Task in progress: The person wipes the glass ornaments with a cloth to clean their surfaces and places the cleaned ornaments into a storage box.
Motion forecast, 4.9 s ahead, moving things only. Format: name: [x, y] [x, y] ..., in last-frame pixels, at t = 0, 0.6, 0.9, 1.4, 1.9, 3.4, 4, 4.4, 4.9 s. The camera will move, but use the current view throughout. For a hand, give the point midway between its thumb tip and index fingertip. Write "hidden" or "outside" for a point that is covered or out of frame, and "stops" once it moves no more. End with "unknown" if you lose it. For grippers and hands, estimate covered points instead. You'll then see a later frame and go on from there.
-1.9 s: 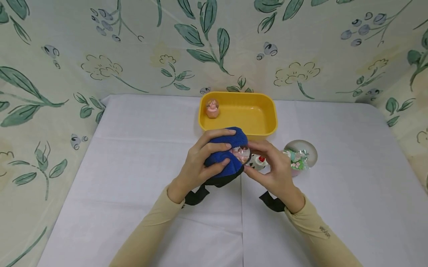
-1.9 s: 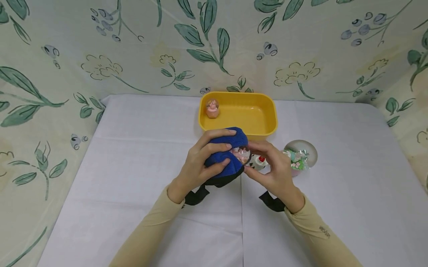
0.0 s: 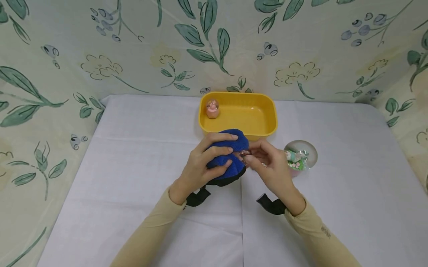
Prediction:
blue cleaning cloth: [227, 156] [226, 160] [228, 159] [232, 156] [224, 156] [216, 150] [214, 151] stops
small snow globe with pink base: [241, 156] [242, 159] [244, 157] [246, 156] [241, 152] [256, 143] [254, 124] [250, 120] [246, 112]
left hand: [235, 158] [233, 158] [237, 160] [241, 162] [232, 151] [228, 151] [226, 151] stops
right hand: [248, 151] [250, 163] [253, 158] [251, 152] [249, 153] [265, 133] [262, 118] [257, 113] [251, 105]

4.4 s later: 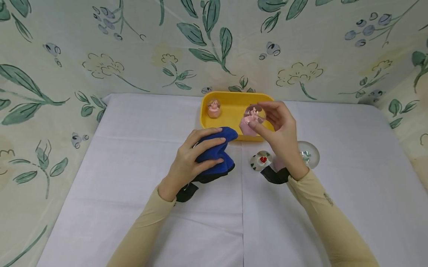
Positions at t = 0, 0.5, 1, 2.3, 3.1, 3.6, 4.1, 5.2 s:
small snow globe with pink base: [252, 120] [248, 112] [243, 107] [230, 103] [229, 107] stops
right hand: [260, 114] [253, 105] [248, 99] [233, 96] [233, 99] [233, 100] [234, 102] [240, 93]

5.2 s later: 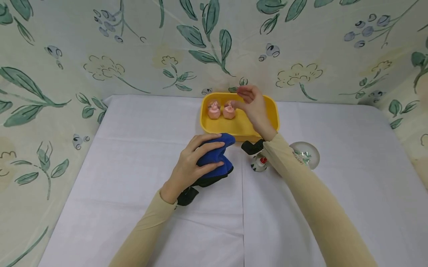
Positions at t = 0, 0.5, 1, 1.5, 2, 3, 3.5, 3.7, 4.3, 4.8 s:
right hand: [240, 94] [247, 94] [260, 101] [266, 115] [270, 131] [269, 153] [267, 156] [266, 158] [263, 161] [262, 164]

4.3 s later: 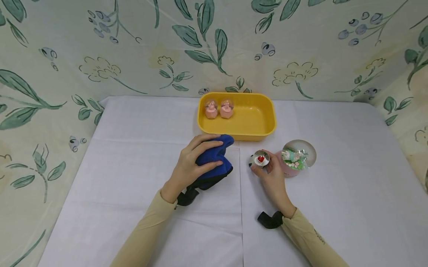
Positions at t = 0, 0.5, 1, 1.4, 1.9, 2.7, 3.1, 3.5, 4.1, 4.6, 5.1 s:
blue cleaning cloth: [213, 160] [213, 160] [214, 160] [215, 160] [216, 160] [218, 159] [232, 158] [236, 159] [236, 158] [236, 154] [232, 152]
small Christmas snow globe with white base: [259, 160] [257, 162] [257, 160] [257, 158] [255, 157] [244, 158] [247, 156] [251, 156] [253, 155] [254, 153] [249, 152]
left hand: [224, 154] [225, 153] [225, 153] [227, 153] [226, 151] [227, 150] [244, 155] [247, 150] [246, 146] [248, 152] [245, 152]

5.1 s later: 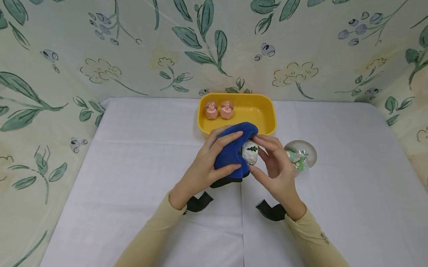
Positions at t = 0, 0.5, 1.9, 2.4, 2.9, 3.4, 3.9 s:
blue cleaning cloth: [231, 153] [236, 153] [231, 155] [228, 155] [230, 155] [222, 152] [224, 155]
small Christmas snow globe with white base: [247, 153] [249, 155] [245, 156] [243, 154] [243, 155] [237, 153] [238, 155]
left hand: [245, 153] [248, 158] [243, 155] [240, 151] [243, 154] [235, 149] [238, 153]
right hand: [256, 154] [257, 156] [254, 159] [253, 155] [252, 156] [245, 156] [246, 155]

